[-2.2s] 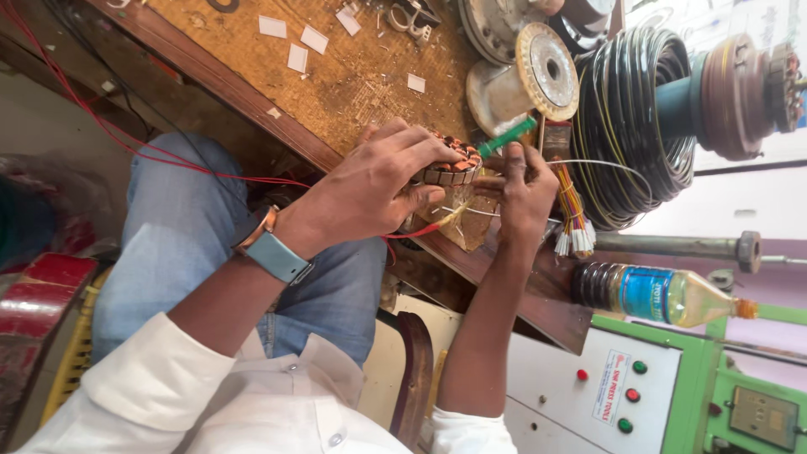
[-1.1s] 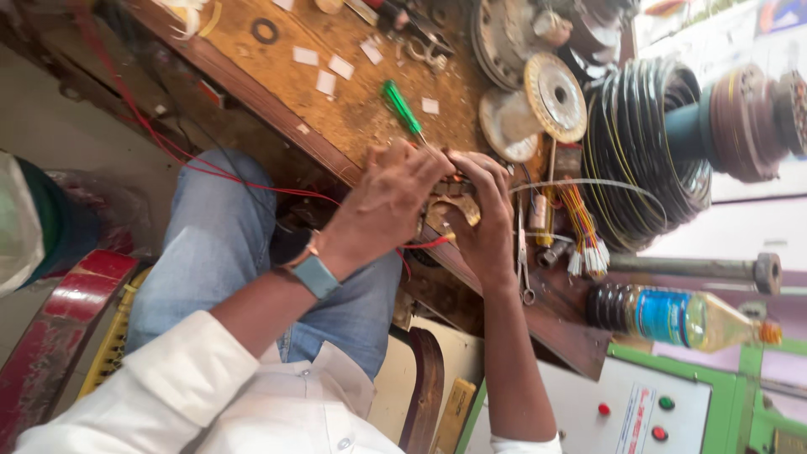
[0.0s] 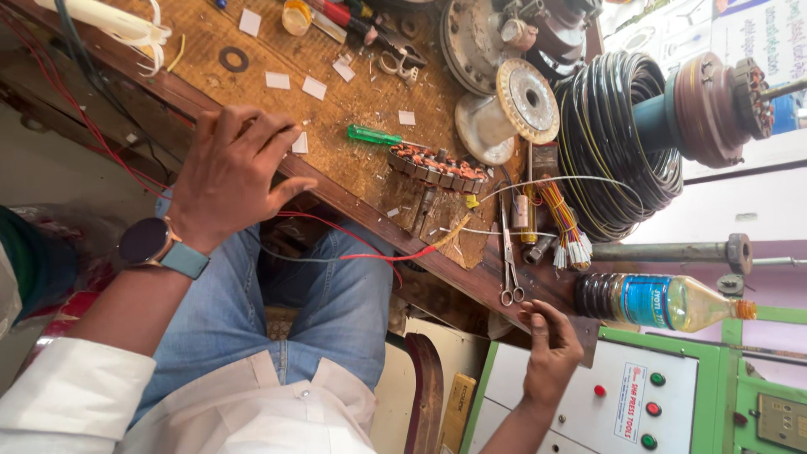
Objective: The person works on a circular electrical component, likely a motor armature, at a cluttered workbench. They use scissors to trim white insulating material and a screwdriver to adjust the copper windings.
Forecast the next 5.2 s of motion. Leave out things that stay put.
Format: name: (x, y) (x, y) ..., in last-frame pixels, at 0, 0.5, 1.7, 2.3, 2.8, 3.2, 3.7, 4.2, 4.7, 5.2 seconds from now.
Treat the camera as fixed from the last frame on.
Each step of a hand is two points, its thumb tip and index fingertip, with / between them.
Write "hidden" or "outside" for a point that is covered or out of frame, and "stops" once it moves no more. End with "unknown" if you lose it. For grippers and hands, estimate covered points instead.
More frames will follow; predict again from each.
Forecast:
metal scissors: (508, 252) (508, 252) (508, 252) (499, 285) (504, 317) (425, 317) (411, 314) (394, 307) (384, 311) (494, 299)
small white insulation piece: (300, 143) hidden (403, 340) (417, 305) (458, 273) (452, 275) (432, 269) (409, 259) (385, 256) (412, 285)
left hand: (316, 186)/(298, 132) (357, 237)/(350, 233) (412, 344)/(410, 340) (425, 310)/(428, 309) (459, 269)/(465, 259) (454, 263)/(456, 256) (437, 255)/(432, 254) (412, 241)/(406, 246) (386, 238)/(382, 245) (409, 289)/(424, 248)
right hand: (535, 312)/(536, 299) (514, 294)/(502, 287) (435, 350)/(440, 340) (495, 317)/(514, 301) (474, 350)/(480, 318) (426, 404)/(392, 329) (408, 410)/(373, 343) (397, 396)/(368, 347) (373, 396)/(366, 371) (441, 328)/(450, 274)

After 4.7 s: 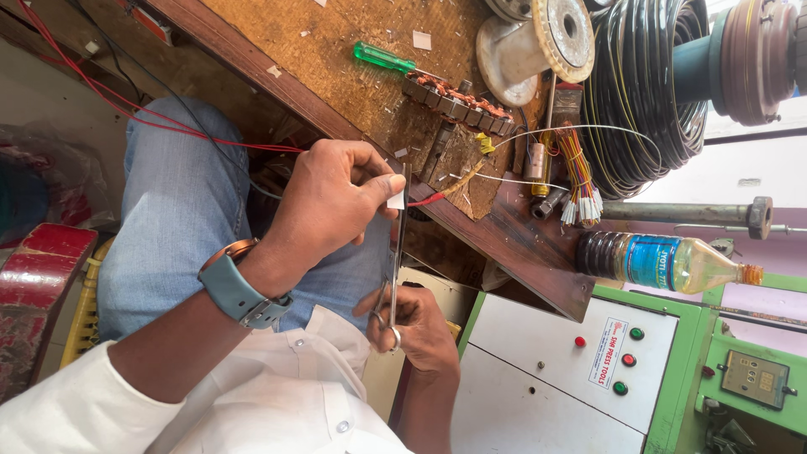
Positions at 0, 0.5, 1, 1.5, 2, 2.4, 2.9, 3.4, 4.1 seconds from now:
metal scissors: (397, 259) (536, 250) (520, 260) (532, 266) (441, 248) (412, 225) (396, 231) (382, 237) (508, 245)
small white insulation piece: (396, 199) (425, 232) (433, 252) (441, 233) (450, 211) (416, 179) (397, 174) (378, 175) hidden
left hand: (397, 178)/(392, 187) (421, 236)/(439, 192) (431, 255)/(434, 242) (438, 275)/(453, 269) (457, 199)/(458, 186) (420, 159)/(416, 156) (399, 155)/(395, 151) (375, 155)/(376, 160) (317, 163)/(315, 159)
right hand: (375, 343)/(366, 318) (454, 279)/(464, 223) (433, 264)/(451, 246) (439, 259)/(464, 248) (423, 341)/(374, 271) (398, 339)/(354, 283) (392, 339)/(357, 293) (381, 337)/(359, 307) (451, 288)/(442, 236)

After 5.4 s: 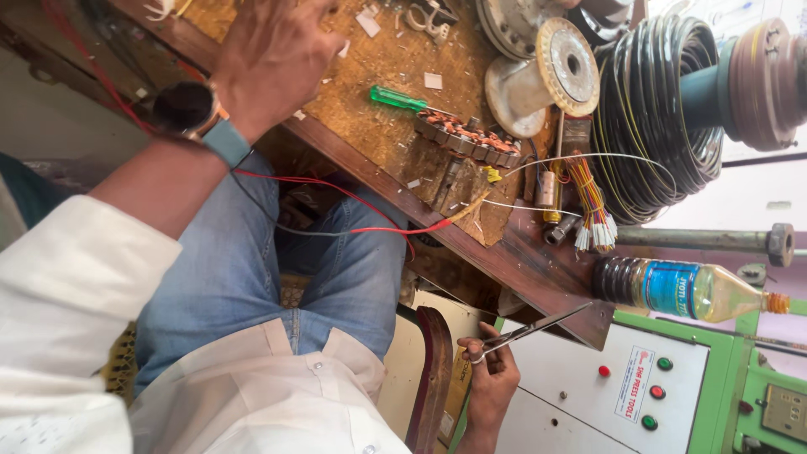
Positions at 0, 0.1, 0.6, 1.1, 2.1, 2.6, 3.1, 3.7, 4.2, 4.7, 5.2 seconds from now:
metal scissors: (530, 329) (528, 333) (527, 322) (518, 315) (524, 290) (522, 289) (541, 292) (431, 279) (411, 271) (408, 278) (402, 302)
small white insulation piece: (343, 48) (340, 61) (338, 169) (347, 149) (447, 303) (440, 292) (437, 269) (432, 231) (402, 222) (393, 224) (381, 214)
left hand: (327, 45)/(339, 41) (329, 67)/(328, 66) (331, 156)/(344, 152) (366, 149)/(361, 144) (443, 295)/(448, 287) (449, 303)/(443, 287) (458, 295)/(468, 278) (437, 214)/(436, 217) (405, 205)/(405, 206) (397, 206)/(395, 212) (381, 198)/(383, 203)
right hand: (470, 340)/(479, 327) (468, 343)/(479, 329) (466, 331)/(478, 316) (458, 330)/(468, 311) (450, 304)/(463, 285) (444, 304)/(463, 289) (461, 295)/(481, 277) (423, 379)/(380, 317) (410, 373)/(373, 324) (410, 370)/(383, 335) (401, 380)/(381, 356)

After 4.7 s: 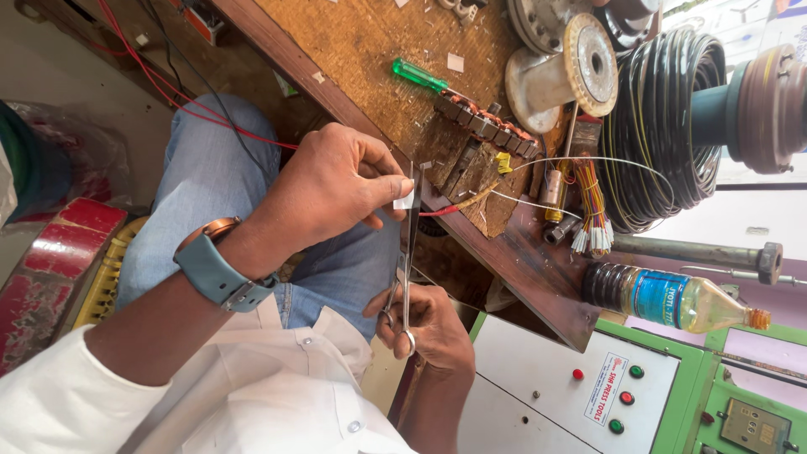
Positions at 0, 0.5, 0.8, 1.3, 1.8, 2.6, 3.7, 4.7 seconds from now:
metal scissors: (407, 259) (399, 282) (546, 271) (532, 275) (581, 278) (425, 255) (407, 262) (512, 224)
small white insulation piece: (403, 198) (391, 188) (430, 199) (445, 234) (481, 265) (448, 207) (424, 200) (422, 234)
left hand: (408, 182)/(404, 188) (392, 171)/(391, 178) (420, 197)/(423, 202) (435, 239)/(425, 238) (478, 278)/(498, 237) (449, 191)/(446, 186) (422, 181)/(422, 179) (413, 237)/(417, 227)
right hand: (404, 349)/(375, 314) (392, 360)/(372, 335) (464, 303)/(479, 228) (445, 244)/(465, 242) (483, 275)/(506, 267) (405, 356)/(361, 289) (377, 346)/(365, 325) (490, 345)/(441, 328)

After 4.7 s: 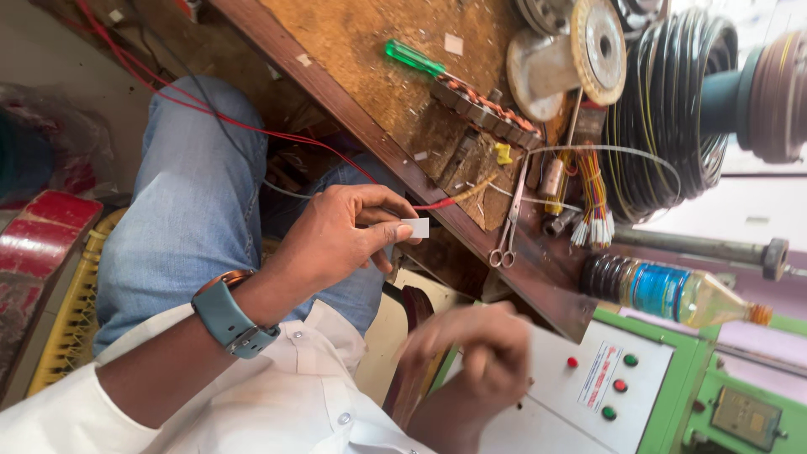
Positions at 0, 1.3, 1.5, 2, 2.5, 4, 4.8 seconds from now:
metal scissors: (513, 214) (513, 214) (513, 214) (513, 214) (513, 214) (492, 223) (370, 264)
small white insulation piece: (416, 228) (273, 271) (243, 247) (303, 251) (261, 232) (384, 205) (383, 215)
left hand: (407, 232)/(412, 221) (259, 271)/(267, 260) (238, 248)/(241, 233) (298, 248)/(304, 243) (256, 230)/(258, 226) (379, 200)/(380, 194) (380, 205)/(380, 204)
right hand: (486, 351)/(434, 332) (429, 234)/(444, 217) (421, 204)/(435, 190) (476, 282)/(475, 288) (411, 260)/(430, 244) (453, 269)/(487, 243) (318, 350)/(315, 284)

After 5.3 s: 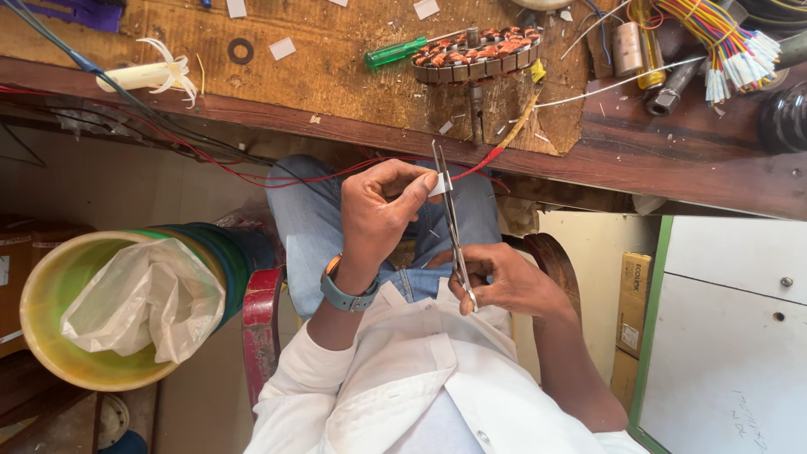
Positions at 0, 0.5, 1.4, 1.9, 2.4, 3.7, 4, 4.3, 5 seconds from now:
metal scissors: (453, 227) (447, 226) (483, 207) (554, 172) (553, 162) (445, 236) (441, 239) (444, 242) (609, 109)
small white insulation piece: (440, 184) (432, 179) (403, 160) (441, 189) (472, 217) (428, 199) (420, 196) (411, 183) (429, 193)
left hand: (430, 176)/(434, 176) (423, 171)/(427, 172) (394, 156)/(400, 153) (434, 192)/(437, 187) (465, 217)/(474, 206) (423, 193)/(427, 192) (415, 190)/(418, 188) (403, 177)/(410, 174) (420, 191)/(425, 185)
right hand: (457, 316)/(436, 273) (451, 305)/(433, 270) (464, 297)/(456, 273) (473, 216)/(485, 178) (480, 213)/(484, 193) (454, 321)/(431, 281) (450, 311)/(434, 290) (453, 312)/(443, 295) (620, 152)/(624, 126)

